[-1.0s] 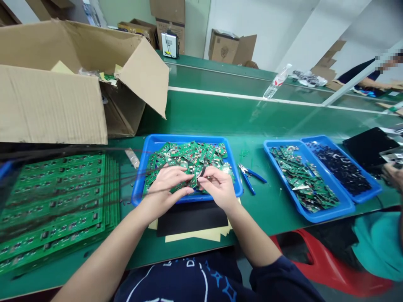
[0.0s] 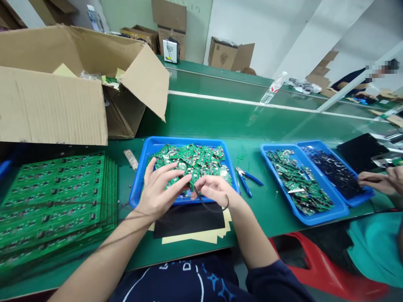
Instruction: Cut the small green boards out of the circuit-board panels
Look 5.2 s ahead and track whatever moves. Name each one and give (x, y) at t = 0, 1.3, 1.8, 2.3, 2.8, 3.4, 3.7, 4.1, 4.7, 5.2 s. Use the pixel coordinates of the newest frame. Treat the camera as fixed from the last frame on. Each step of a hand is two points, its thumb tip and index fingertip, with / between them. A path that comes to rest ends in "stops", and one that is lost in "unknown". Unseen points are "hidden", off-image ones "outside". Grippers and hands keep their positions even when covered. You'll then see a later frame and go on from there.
small green circuit board: (192, 183) (192, 181) (191, 183) (191, 179) (194, 180) (192, 179) (191, 179) (192, 181) (187, 193) (191, 197)
thin black tape strip: (225, 200) (201, 194) (194, 178) (193, 173) (204, 173) (212, 190) (212, 186) (208, 187) (191, 181) (203, 183)
left hand: (182, 184)/(191, 179) (187, 186)/(191, 176) (190, 186)/(194, 183) (189, 187)/(192, 178) (189, 187)/(192, 176) (183, 183)/(191, 175) (184, 182)/(190, 172) (186, 185)/(193, 178) (187, 186)/(185, 199) (186, 184)/(190, 192)
right hand: (205, 185)/(198, 189) (193, 182)/(194, 189) (197, 181)/(195, 181) (227, 167)/(228, 161) (201, 181)/(201, 187) (197, 182)/(193, 177) (195, 183)/(194, 179) (192, 183)/(196, 183) (193, 185)/(202, 156) (199, 179)/(195, 163)

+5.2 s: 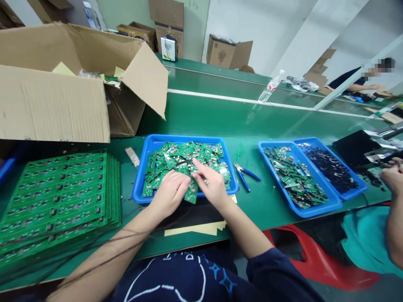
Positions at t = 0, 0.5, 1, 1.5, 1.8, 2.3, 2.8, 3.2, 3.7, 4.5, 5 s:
small green circuit board: (191, 191) (299, 161) hidden hidden hidden hidden hidden hidden hidden hidden hidden
small green circuit board: hidden (183, 177) (183, 177) (183, 167) (178, 171) (187, 187) (187, 189) (188, 189) (186, 188) (190, 189) (190, 189)
left hand: (187, 179)/(191, 187) (184, 185)/(178, 175) (187, 183)/(186, 175) (182, 172)/(176, 172) (184, 171)/(180, 170) (188, 179)/(186, 187) (188, 180)/(183, 189) (189, 180)/(188, 185) (185, 177)/(184, 186) (187, 176)/(187, 187) (187, 176)/(188, 186)
right hand: (199, 174)/(196, 159) (299, 166)/(306, 154) (222, 169)/(238, 140) (198, 165)/(208, 147) (204, 164)/(204, 161) (196, 176)/(186, 172) (195, 176)/(188, 173) (193, 178)/(187, 177) (192, 178)/(185, 169) (194, 178)/(190, 179) (194, 177)/(191, 180)

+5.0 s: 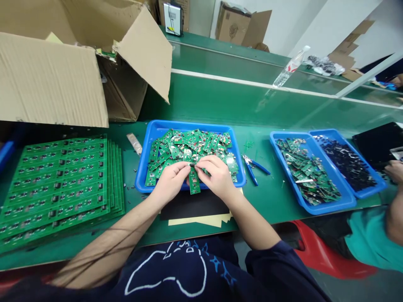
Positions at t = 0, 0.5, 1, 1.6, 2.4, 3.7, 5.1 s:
small green circuit board: (194, 180) (191, 179) (193, 180) (194, 181) (198, 167) (194, 164) (197, 175)
left hand: (191, 167)/(192, 177) (190, 166)/(185, 178) (191, 164)/(188, 176) (191, 167)/(189, 178) (196, 172)/(199, 175) (188, 166)/(193, 156) (199, 175)/(200, 170)
right hand: (198, 168)/(195, 170) (200, 166)/(195, 159) (199, 167)/(194, 167) (200, 166)/(193, 166) (201, 166)/(202, 167) (209, 161)/(200, 160) (204, 164)/(200, 165)

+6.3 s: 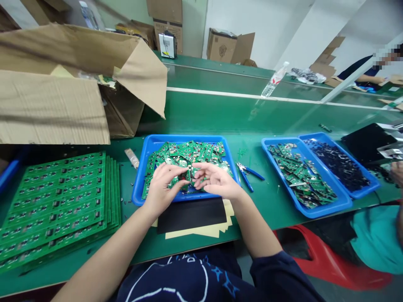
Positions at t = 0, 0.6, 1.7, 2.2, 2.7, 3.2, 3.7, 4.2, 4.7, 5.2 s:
small green circuit board: (190, 174) (189, 176) (189, 177) (191, 178) (189, 178) (189, 185) (190, 193) (251, 176) (331, 177) hidden
left hand: (187, 181)/(189, 172) (183, 177)/(186, 171) (189, 181)/(188, 174) (192, 183)/(190, 177) (189, 177)/(186, 171) (194, 183)/(190, 178) (196, 185)/(191, 186) (197, 183)/(201, 179) (207, 210)/(212, 200) (207, 210)/(212, 202)
right hand: (200, 185)/(194, 171) (193, 178)/(192, 177) (193, 180)/(192, 178) (195, 180)/(195, 178) (193, 179)/(187, 173) (194, 176)/(189, 175) (195, 179)/(193, 178) (262, 170)/(258, 170) (321, 175)/(327, 169) (246, 188)/(246, 184)

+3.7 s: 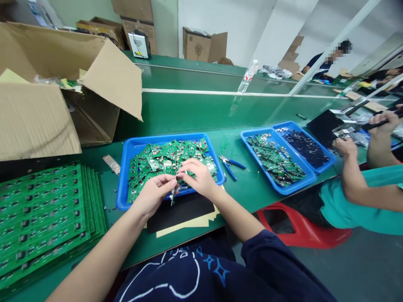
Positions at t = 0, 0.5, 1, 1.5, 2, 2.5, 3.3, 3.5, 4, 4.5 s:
small green circuit board: (174, 190) (231, 167) (298, 159) hidden hidden hidden hidden hidden hidden hidden
black adhesive sheet with yellow backing: (181, 211) (181, 211) (181, 211) (181, 211) (181, 211) (181, 211) (181, 211) (180, 219) (179, 221) (182, 226)
left hand: (179, 181)/(176, 184) (180, 180)/(185, 176) (192, 203)/(197, 194) (193, 204)/(198, 196) (194, 205)/(198, 199) (186, 222)/(190, 218) (163, 251)/(168, 230) (161, 258)/(169, 233) (160, 259)/(164, 231) (173, 250)/(170, 230)
right hand: (178, 176)/(176, 176) (240, 160)/(237, 160) (289, 159)/(294, 153) (229, 179)/(229, 176) (231, 179)/(230, 179) (230, 178)/(229, 179) (170, 217)/(162, 215) (153, 222)/(147, 218) (154, 221)/(152, 223) (261, 179)/(262, 177)

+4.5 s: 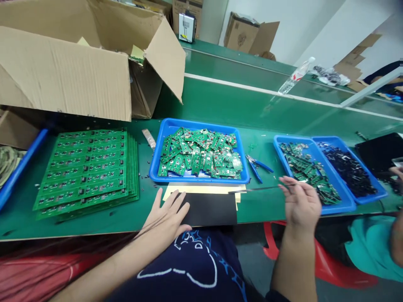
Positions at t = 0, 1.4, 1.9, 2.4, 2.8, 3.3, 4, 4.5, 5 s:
small green circuit board: hidden (180, 146) (199, 159) (198, 164) stops
black adhesive sheet with yellow backing: (201, 207) (196, 198) stops
thin black tape strip: (255, 190) (215, 153) (208, 154) (206, 155) (206, 155) (205, 151) (206, 155) stops
left hand: (190, 225)/(189, 207) (184, 149)/(180, 148) (201, 154)/(199, 159) (200, 155)/(200, 157) (200, 155)/(200, 159) (202, 153)/(200, 159) (200, 155)/(199, 159) stops
right hand: (295, 187)/(296, 185) (208, 154)/(202, 149) (208, 155)/(203, 155) (205, 156)/(201, 157) (205, 155)/(202, 157) (208, 156)/(207, 149) (207, 156)/(205, 158) stops

